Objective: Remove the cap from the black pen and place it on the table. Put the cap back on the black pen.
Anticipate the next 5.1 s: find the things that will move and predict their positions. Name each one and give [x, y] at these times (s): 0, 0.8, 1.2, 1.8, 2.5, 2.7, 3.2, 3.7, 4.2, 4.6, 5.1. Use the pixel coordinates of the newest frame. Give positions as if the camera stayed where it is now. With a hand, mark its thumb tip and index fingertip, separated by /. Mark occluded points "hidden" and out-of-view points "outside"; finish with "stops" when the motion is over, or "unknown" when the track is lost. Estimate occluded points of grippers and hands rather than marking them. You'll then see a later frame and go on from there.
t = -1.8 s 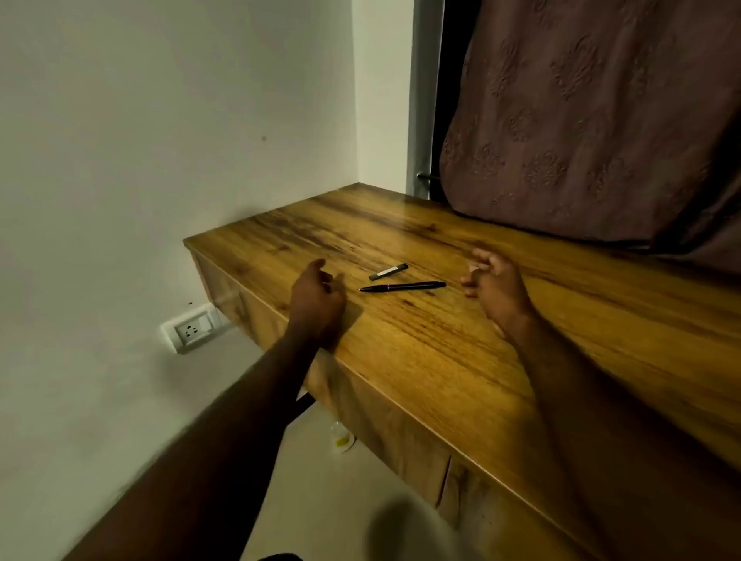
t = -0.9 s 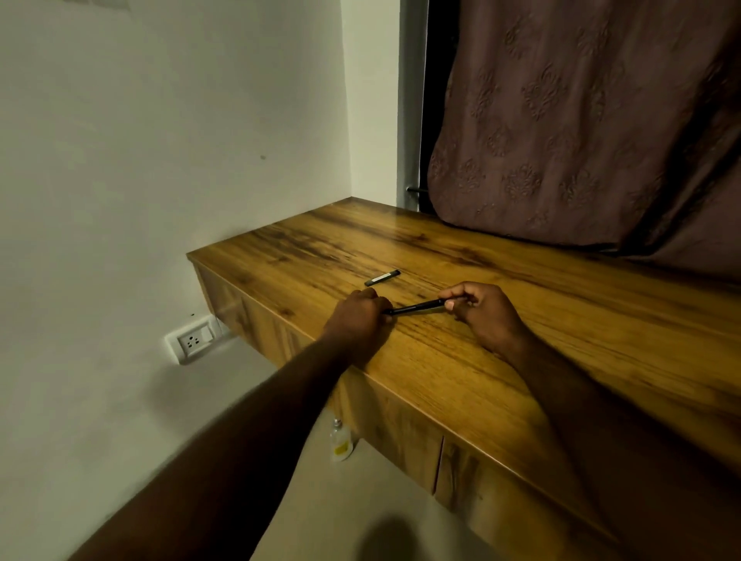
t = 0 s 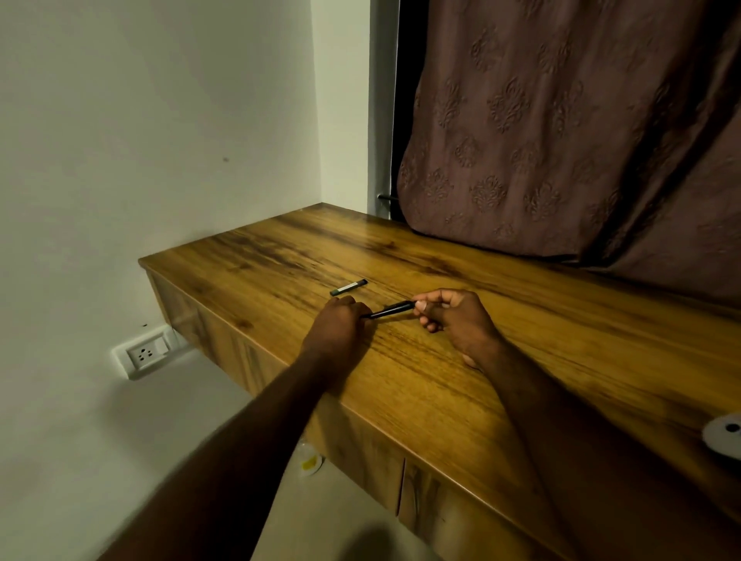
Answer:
black mechanical pencil: [383, 312] [374, 320] [374, 320] [375, 316] [376, 313] [378, 313] [374, 317] [376, 324] [380, 324] [381, 326] [395, 325]
right hand: [419, 306]/[414, 301] [458, 308]/[438, 307] [457, 305]/[440, 289] [423, 308]/[419, 308] [423, 309]/[420, 311] [426, 307]/[421, 312] [461, 299]/[459, 301] [450, 314]/[455, 323] [458, 302]/[458, 301] [400, 323]/[398, 307] [414, 320]/[410, 315]

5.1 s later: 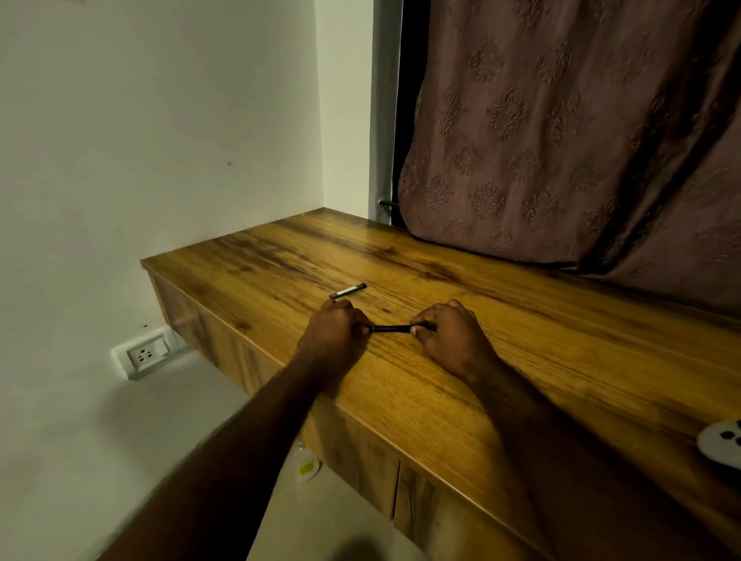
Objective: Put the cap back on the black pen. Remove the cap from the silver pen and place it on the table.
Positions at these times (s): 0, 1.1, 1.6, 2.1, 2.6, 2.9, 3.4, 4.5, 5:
black mechanical pencil: [393, 329] [376, 324] [373, 311] [390, 321] [390, 321] [390, 321] [390, 321] [390, 321] hidden
silver-labelled pencil lead case: [348, 290] [348, 290] [352, 288] [365, 279] [380, 323] [377, 320] [374, 317] [380, 320] [390, 324]
black square lead case cap: [362, 286] [362, 286] [363, 285] [376, 269] hidden hidden hidden hidden hidden
left hand: [365, 327]/[370, 327] [319, 296]/[314, 290] [350, 290]/[335, 299] [362, 283]/[359, 284] [397, 333]/[391, 319] [391, 327]/[389, 317] [388, 322]/[383, 311] [386, 322]/[390, 312] [383, 329]/[389, 319]
right hand: [412, 324]/[408, 319] [385, 319]/[382, 307] [373, 317]/[367, 318] [390, 308]/[382, 302] [394, 304]/[393, 317] [391, 307]/[390, 315] [434, 294]/[433, 300] [414, 314]/[407, 316] [401, 328]/[396, 328]

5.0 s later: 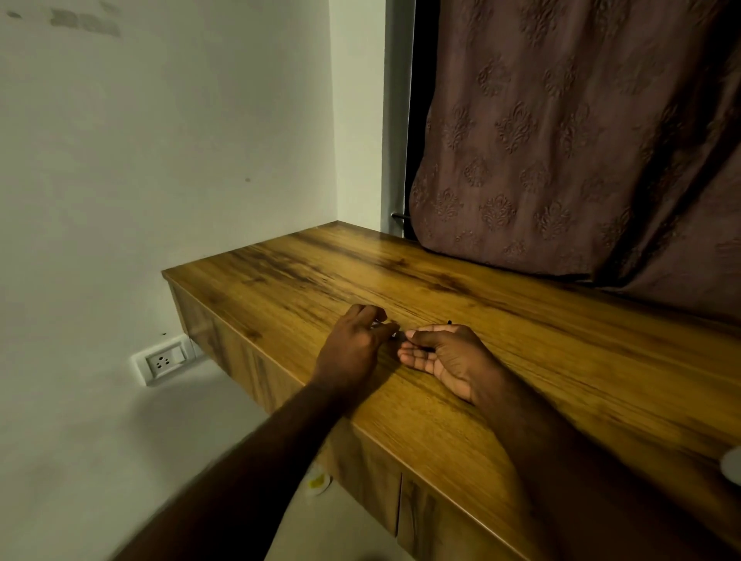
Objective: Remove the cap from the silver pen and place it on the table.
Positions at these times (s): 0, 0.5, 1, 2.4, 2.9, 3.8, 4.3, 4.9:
left hand: [387, 339]/[395, 330] [379, 340]/[393, 326] [385, 341]/[394, 330] [385, 342]/[397, 331] [392, 342]/[396, 330] [391, 346]/[396, 325] [402, 347]/[401, 324] [396, 334]/[397, 317]
right hand: [407, 338]/[402, 338] [407, 339]/[401, 339] [407, 338]/[399, 339] [406, 333]/[400, 334] [407, 333]/[401, 334] [420, 314]/[405, 329] [433, 306]/[411, 311] [422, 341]/[415, 321]

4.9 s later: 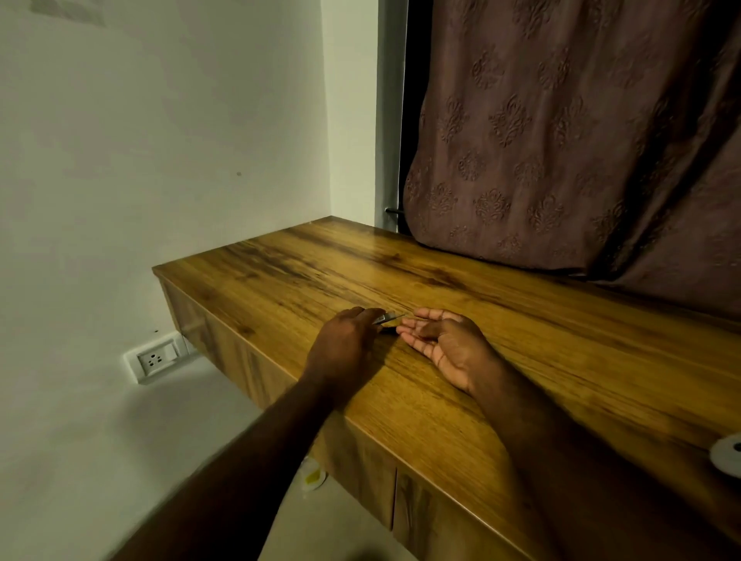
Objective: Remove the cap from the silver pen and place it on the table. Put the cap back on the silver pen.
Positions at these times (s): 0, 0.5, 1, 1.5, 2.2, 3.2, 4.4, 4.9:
silver-labelled pencil lead case: [382, 319] [359, 309] [351, 314] [373, 332] [395, 337] [378, 327] [361, 316] [361, 317]
left hand: [390, 329]/[391, 312] [359, 316]/[371, 299] [352, 320]/[363, 306] [367, 343]/[377, 324] [386, 347]/[393, 333] [381, 336]/[381, 320] [369, 323]/[363, 303] [368, 324]/[363, 305]
right hand: [417, 336]/[409, 316] [370, 342]/[363, 342] [383, 346]/[380, 335] [392, 324]/[383, 329] [397, 334]/[392, 330] [397, 330]/[395, 332] [474, 313]/[472, 321] [452, 333]/[456, 344]

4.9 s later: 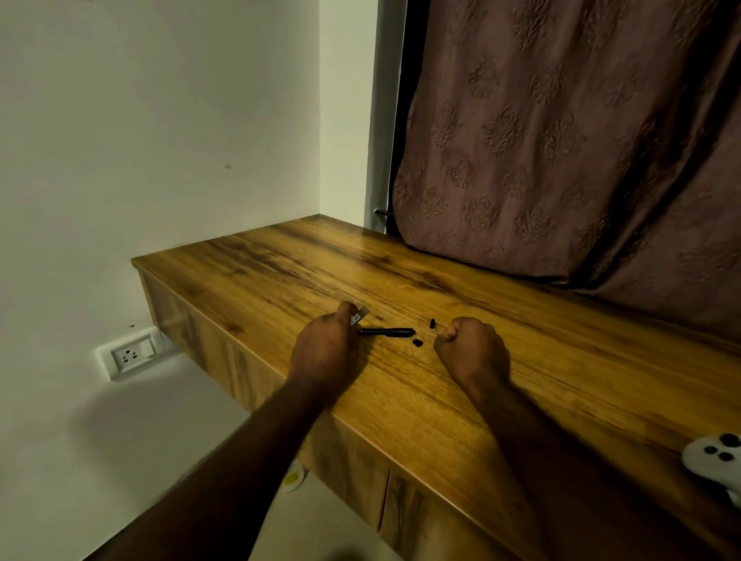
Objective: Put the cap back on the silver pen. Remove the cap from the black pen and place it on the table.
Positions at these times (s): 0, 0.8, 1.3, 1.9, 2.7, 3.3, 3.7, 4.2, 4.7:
silver-labelled pencil lead case: [355, 318] [356, 318] [351, 316] [339, 312] [321, 334] [342, 339] [355, 347] [362, 354] [363, 350]
left hand: [363, 325]/[357, 306] [365, 327]/[360, 311] [362, 325]/[356, 306] [337, 314]/[342, 308] [324, 338]/[333, 324] [357, 344]/[356, 333] [360, 353]/[370, 333] [372, 359]/[373, 346] [371, 356]/[375, 342]
right hand: [443, 336]/[447, 347] [440, 335]/[449, 345] [439, 321]/[454, 330] [357, 346]/[361, 345] [329, 415]/[330, 408] [358, 378]/[352, 382] [397, 342]/[390, 345] [386, 348]/[383, 350] [392, 345]/[388, 349]

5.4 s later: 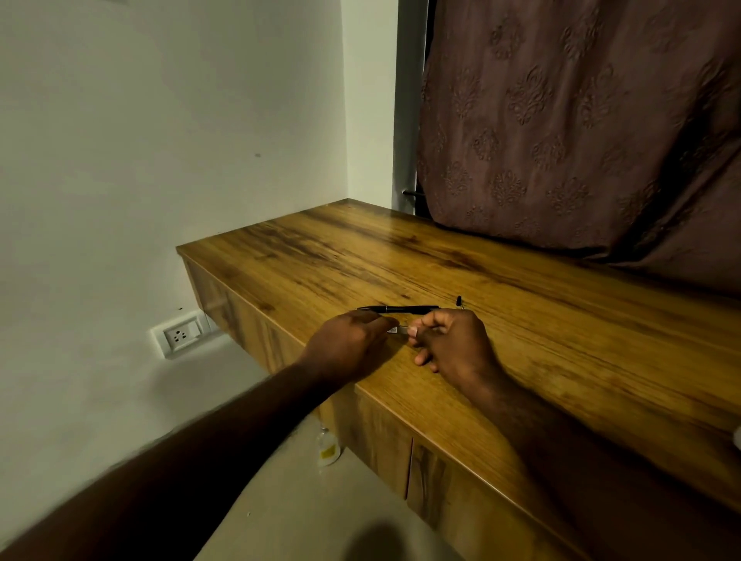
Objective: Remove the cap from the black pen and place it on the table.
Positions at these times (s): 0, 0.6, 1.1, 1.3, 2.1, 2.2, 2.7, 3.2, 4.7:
silver-labelled pencil lead case: [393, 330] [389, 326] [380, 303] [383, 300] [386, 304] [386, 304] [387, 304] [398, 315] [393, 311]
left hand: [398, 336]/[397, 322] [391, 330]/[398, 309] [379, 305]/[379, 295] [384, 302]/[382, 292] [388, 309]/[386, 302] [388, 310]/[385, 301] [391, 311]/[387, 302] [400, 319]/[400, 308] [403, 313]/[395, 322]
right hand: [413, 325]/[409, 329] [415, 323]/[403, 303] [443, 313]/[437, 310] [444, 315]/[444, 314] [433, 322]/[427, 321] [431, 323]/[424, 323] [419, 331]/[415, 319] [423, 312]/[427, 299] [420, 317]/[411, 301]

